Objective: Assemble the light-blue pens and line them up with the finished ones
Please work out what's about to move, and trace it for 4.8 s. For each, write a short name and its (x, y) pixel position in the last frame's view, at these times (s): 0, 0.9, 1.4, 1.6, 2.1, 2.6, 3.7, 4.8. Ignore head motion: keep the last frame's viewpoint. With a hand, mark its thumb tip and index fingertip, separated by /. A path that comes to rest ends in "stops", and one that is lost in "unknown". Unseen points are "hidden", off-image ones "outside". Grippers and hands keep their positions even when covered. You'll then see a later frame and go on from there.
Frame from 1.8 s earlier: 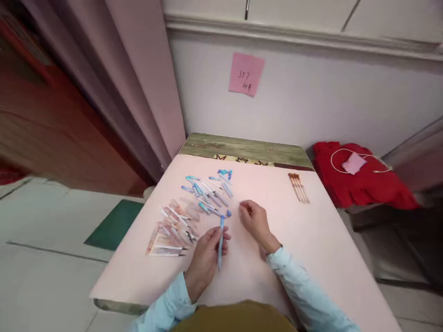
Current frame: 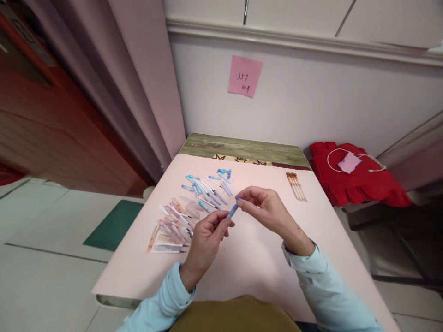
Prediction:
light-blue pen: (230, 214) (230, 216) (231, 220) (230, 220) (230, 216) (256, 200) (286, 181) (289, 186)
small blue pen topper: (239, 200) (226, 190) (227, 195) (225, 194) (226, 193) (254, 180) (284, 172) (285, 174)
left hand: (230, 219)/(233, 217) (226, 201)/(219, 184) (222, 197)/(229, 192) (221, 196)/(227, 191) (225, 192)/(225, 187) (228, 213)/(231, 211) (237, 234)/(238, 229) (239, 238)/(239, 231)
right hand: (237, 202)/(236, 201) (232, 231)/(232, 232) (233, 233)/(234, 235) (230, 234)/(232, 237) (233, 231)/(232, 231) (257, 213)/(255, 210) (291, 189)/(290, 189) (295, 227)/(293, 229)

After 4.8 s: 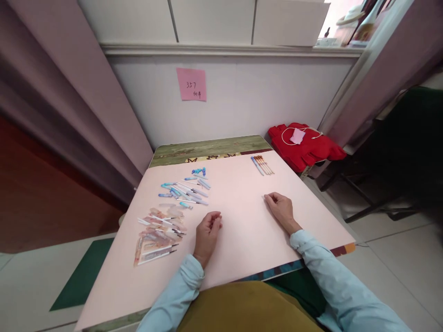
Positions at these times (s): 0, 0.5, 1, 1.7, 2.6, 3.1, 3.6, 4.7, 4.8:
pale blue lower pen barrel: (204, 184) (204, 184) (204, 184) (204, 184) (204, 184) (204, 184) (204, 187) (209, 194) (213, 195)
left hand: (220, 219)/(221, 215) (221, 220)/(221, 217) (219, 221)/(219, 217) (220, 221)/(221, 218) (216, 220)/(220, 218) (211, 215)/(213, 215) (208, 226)/(212, 229) (184, 189)/(186, 190) (181, 184)/(183, 185)
right hand: (267, 195)/(267, 200) (267, 197)/(267, 200) (267, 199)/(267, 201) (265, 198)/(267, 202) (264, 198)/(265, 201) (235, 191)/(236, 194) (207, 191)/(208, 195) (211, 196)/(211, 200) (213, 196)/(214, 197)

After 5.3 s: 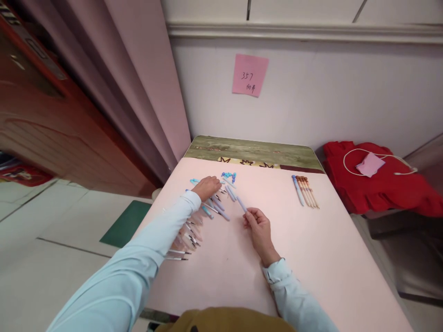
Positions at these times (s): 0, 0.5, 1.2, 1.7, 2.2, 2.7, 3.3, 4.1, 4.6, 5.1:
pale blue lower pen barrel: (243, 207) (241, 208) (242, 210) (235, 216) (235, 216) (233, 227) (248, 210) (246, 210) (248, 210) (250, 211)
white pen refill: hidden (226, 203) (225, 203) (224, 209) (232, 203) (229, 219) (243, 200) (238, 204) stops
blue upper pen barrel: (190, 193) (190, 193) (190, 193) (190, 193) (190, 193) (190, 193) (190, 193) (193, 195) (187, 193) (232, 221)
left hand: (217, 188)/(218, 192) (219, 203)/(223, 202) (220, 204)/(222, 203) (225, 208)/(230, 208) (218, 188)/(220, 189) (231, 212)/(229, 216) (191, 209)/(191, 208) (190, 195)/(195, 195) (192, 195)/(195, 193) (229, 224)/(232, 222)
right hand: (247, 213)/(246, 211) (249, 213)/(247, 211) (251, 214)/(248, 212) (243, 221)/(240, 217) (240, 225)/(237, 221) (235, 233)/(233, 231) (251, 217)/(249, 215) (253, 214)/(252, 209) (255, 213)/(254, 208) (236, 224)/(235, 215)

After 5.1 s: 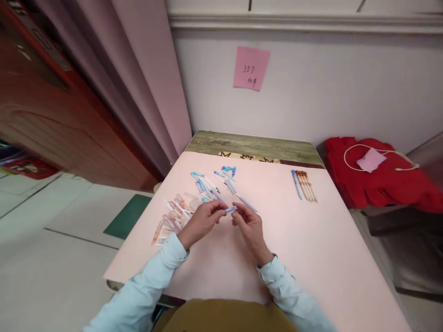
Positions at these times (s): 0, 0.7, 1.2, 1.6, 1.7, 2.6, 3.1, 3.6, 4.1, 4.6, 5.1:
blue upper pen barrel: (230, 210) (223, 220) (229, 239) (220, 239) (220, 238) (245, 213) (244, 222) (239, 219) (242, 210) stops
small white plastic pen part: hidden hidden hidden hidden hidden hidden hidden hidden (251, 221) (239, 219) (236, 216)
left hand: (227, 211)/(231, 211) (223, 217)/(223, 216) (228, 234)/(229, 224) (220, 235)/(222, 224) (219, 237)/(221, 224) (245, 210)/(246, 205) (245, 217)/(250, 213) (240, 214)/(245, 211) (239, 208)/(242, 205) stops
right hand: (234, 212)/(234, 204) (234, 221)/(234, 216) (250, 228)/(247, 230) (249, 229)/(248, 230) (247, 231)/(246, 230) (262, 215)/(260, 215) (228, 184)/(228, 186) (227, 181)/(228, 182) (254, 229)/(255, 225) (242, 223)/(239, 223) (238, 217)/(238, 219)

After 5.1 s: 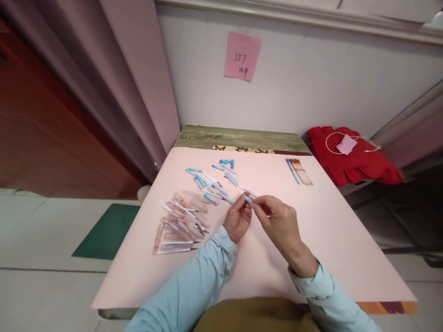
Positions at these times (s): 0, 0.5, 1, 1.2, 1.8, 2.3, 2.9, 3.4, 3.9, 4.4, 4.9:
blue upper pen barrel: (248, 199) (246, 197) (248, 201) (248, 201) (249, 202) (249, 202) (245, 212) (247, 210) (248, 207) (240, 196) (246, 198)
left hand: (244, 197)/(248, 194) (242, 196)/(244, 194) (244, 196)/(246, 196) (244, 198)/(247, 196) (246, 198)/(247, 196) (245, 199)/(247, 196) (240, 207)/(244, 206) (242, 204)/(245, 204) (245, 200)/(248, 199) (237, 194)/(241, 192) (241, 196)/(245, 193)
right hand: (255, 203)/(254, 206) (249, 200)/(253, 202) (234, 182)/(233, 183) (229, 182)/(228, 182) (228, 182)/(232, 185) (233, 181)/(235, 184) (200, 186)/(199, 189) (201, 178)/(200, 180) (237, 189)/(237, 191) (247, 179)/(246, 180) (259, 200)/(256, 202)

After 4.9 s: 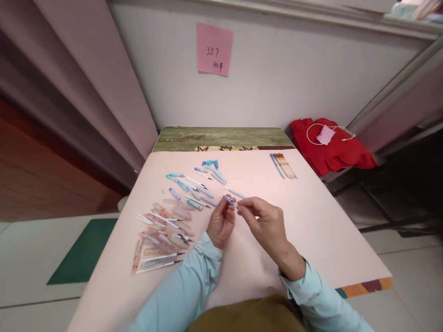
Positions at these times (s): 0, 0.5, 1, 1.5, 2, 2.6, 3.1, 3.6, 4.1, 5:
pale blue lower pen barrel: (238, 195) (238, 195) (238, 195) (238, 195) (255, 198) (255, 208) (249, 202) (243, 197) (236, 191) (246, 199)
white pen refill: (227, 189) (227, 189) (227, 189) (227, 189) (242, 189) (246, 204) hidden hidden hidden (235, 194)
blue upper pen barrel: (230, 201) (235, 202) (239, 207) (239, 204) (234, 200) (239, 207) (225, 206) (219, 204) (230, 202) (212, 196)
left hand: (226, 199)/(229, 196) (233, 200)/(232, 198) (238, 202)/(239, 202) (234, 203)/(239, 200) (229, 199)/(232, 198) (237, 205)/(238, 203) (223, 209)/(222, 197) (215, 207)/(216, 202) (223, 202)/(224, 200) (206, 199)/(210, 197)
right hand: (240, 206)/(237, 207) (242, 207)/(239, 207) (240, 212)/(244, 209) (248, 199)/(248, 193) (258, 204)/(259, 203) (255, 209)/(252, 207) (222, 196)/(221, 197) (234, 193)/(230, 192) (239, 198)/(234, 198) (251, 201)/(249, 198)

